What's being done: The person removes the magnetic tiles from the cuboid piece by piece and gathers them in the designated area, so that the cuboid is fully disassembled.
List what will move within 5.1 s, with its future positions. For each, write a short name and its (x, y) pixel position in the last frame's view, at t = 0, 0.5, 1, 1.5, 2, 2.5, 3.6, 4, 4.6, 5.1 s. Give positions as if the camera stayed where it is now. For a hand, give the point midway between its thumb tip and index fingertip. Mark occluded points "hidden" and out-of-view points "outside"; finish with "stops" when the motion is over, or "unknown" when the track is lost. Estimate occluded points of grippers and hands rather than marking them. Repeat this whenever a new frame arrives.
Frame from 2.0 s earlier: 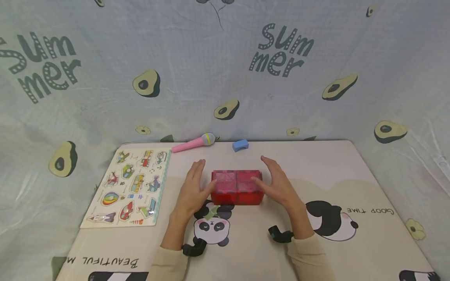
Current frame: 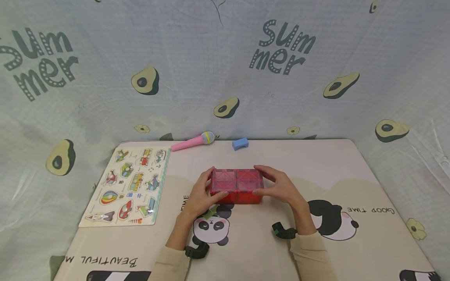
pink square magnetic tile: (248, 180) (249, 179) (249, 179) (249, 178) (250, 178) (250, 179) (249, 178) (249, 178) (255, 163) (265, 154)
right hand: (251, 179) (251, 179) (251, 179) (251, 178) (251, 178) (252, 179) (253, 175) (253, 173) (261, 159) (269, 151)

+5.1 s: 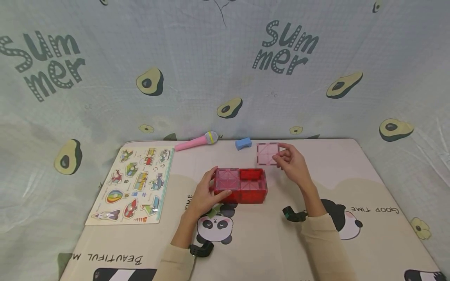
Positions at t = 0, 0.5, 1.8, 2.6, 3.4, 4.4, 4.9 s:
pink square magnetic tile: (268, 154) (273, 150) (276, 152) stops
right hand: (272, 151) (278, 148) (282, 153) (281, 148) (272, 153) (260, 173) (260, 176)

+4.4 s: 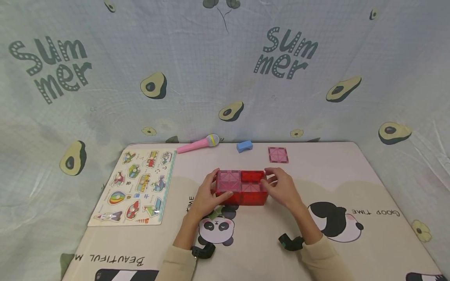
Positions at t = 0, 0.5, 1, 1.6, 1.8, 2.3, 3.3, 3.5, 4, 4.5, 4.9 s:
pink square magnetic tile: (266, 187) (266, 187) (266, 186) (270, 188) (271, 188) (272, 188) (289, 166) (292, 162) (296, 157) (300, 155) (301, 155)
right hand: (261, 176) (261, 178) (263, 178) (274, 182) (274, 184) (274, 184) (293, 168) (295, 164) (298, 157) (303, 155) (306, 155)

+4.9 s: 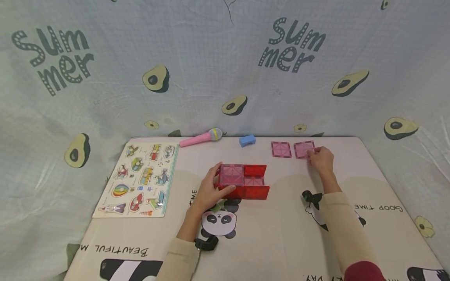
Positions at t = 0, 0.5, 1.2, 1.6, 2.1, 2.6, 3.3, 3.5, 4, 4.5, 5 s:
right hand: (310, 150) (310, 153) (312, 151) (310, 148) (301, 148) (290, 151) (272, 165) (268, 170) (258, 185) (258, 194) (257, 195)

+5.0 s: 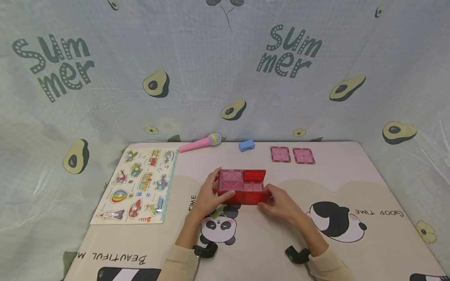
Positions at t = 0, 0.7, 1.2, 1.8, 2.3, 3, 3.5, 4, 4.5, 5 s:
red square magnetic tile: (257, 198) (257, 199) (262, 196) (274, 181) (291, 167) (313, 153) (323, 146) (329, 150) (328, 154) (327, 155)
right hand: (257, 201) (259, 202) (264, 198) (276, 185) (293, 170) (316, 156) (328, 148) (333, 150) (335, 153) (331, 157)

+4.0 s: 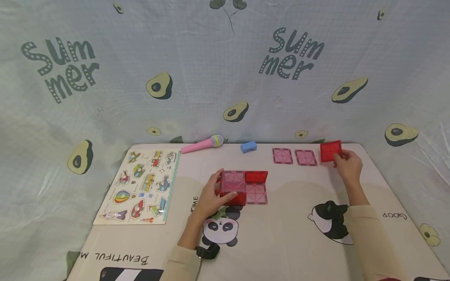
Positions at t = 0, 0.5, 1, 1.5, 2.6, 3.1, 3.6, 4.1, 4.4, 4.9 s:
right hand: (336, 151) (337, 155) (333, 159) (334, 157) (318, 146) (301, 152) (285, 158) (270, 164) (263, 168) (258, 174)

